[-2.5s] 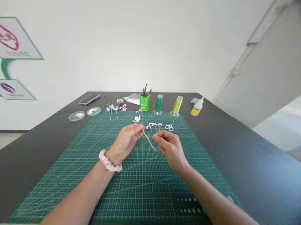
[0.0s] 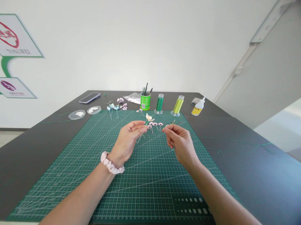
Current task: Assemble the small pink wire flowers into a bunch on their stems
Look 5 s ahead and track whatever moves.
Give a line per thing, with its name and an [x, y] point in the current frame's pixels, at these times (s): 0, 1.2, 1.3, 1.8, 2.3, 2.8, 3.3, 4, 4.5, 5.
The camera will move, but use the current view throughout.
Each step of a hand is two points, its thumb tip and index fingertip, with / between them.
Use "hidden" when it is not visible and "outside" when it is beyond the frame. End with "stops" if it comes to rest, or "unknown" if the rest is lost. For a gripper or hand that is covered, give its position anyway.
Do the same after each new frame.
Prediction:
pale pink wire flower sprig with thread-wrapped stem: [148, 122] [153, 127] [153, 127] [151, 127] [149, 126] [149, 126] [150, 129] [152, 130] [156, 132] [155, 133]
left hand: [149, 128]/[145, 124] [148, 130]/[151, 124] [148, 130]/[152, 129] [147, 130]/[145, 133] [147, 130]/[143, 133] [145, 129]/[141, 133] [145, 131]/[143, 136] [146, 133]/[144, 137] [153, 134]/[156, 133] [157, 137]/[155, 141]
right hand: [162, 128]/[164, 134] [149, 133]/[151, 141] [150, 134]/[152, 142] [152, 136]/[153, 143] [153, 135]/[157, 143] [153, 135]/[156, 142] [149, 137]/[149, 129] [149, 132]/[152, 133] [155, 132]/[160, 136] [154, 133]/[156, 136]

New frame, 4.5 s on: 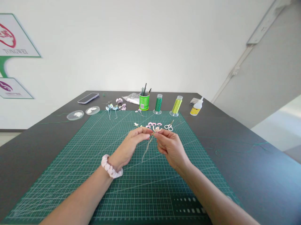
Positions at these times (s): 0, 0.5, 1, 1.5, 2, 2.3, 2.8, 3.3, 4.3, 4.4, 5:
pale pink wire flower sprig with thread-wrapped stem: [154, 133] [153, 134] [150, 131] [149, 130] stops
left hand: [151, 135]/[154, 134] [155, 138]/[153, 142] [150, 135]/[150, 136] [149, 133]/[148, 136] stops
right hand: [153, 133]/[158, 137] [152, 134]/[154, 137] [151, 134]/[152, 138] [150, 134]/[150, 138] [149, 134]/[150, 139] [150, 134]/[151, 138] [147, 136]/[149, 141] [148, 136]/[150, 141] [150, 134]/[152, 139] stops

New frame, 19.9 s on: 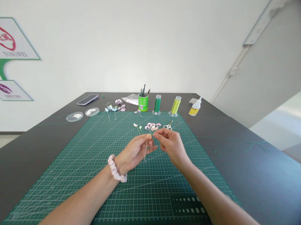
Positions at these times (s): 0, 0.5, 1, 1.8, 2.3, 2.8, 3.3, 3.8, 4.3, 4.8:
left hand: [153, 134]/[151, 142] [154, 135]/[151, 142] [155, 136]/[152, 144] [155, 136]/[149, 146] [156, 138]/[149, 146] [156, 138]/[150, 144] [156, 138]/[150, 145] [154, 139]/[153, 135] [151, 139]/[150, 143] [150, 137]/[150, 144]

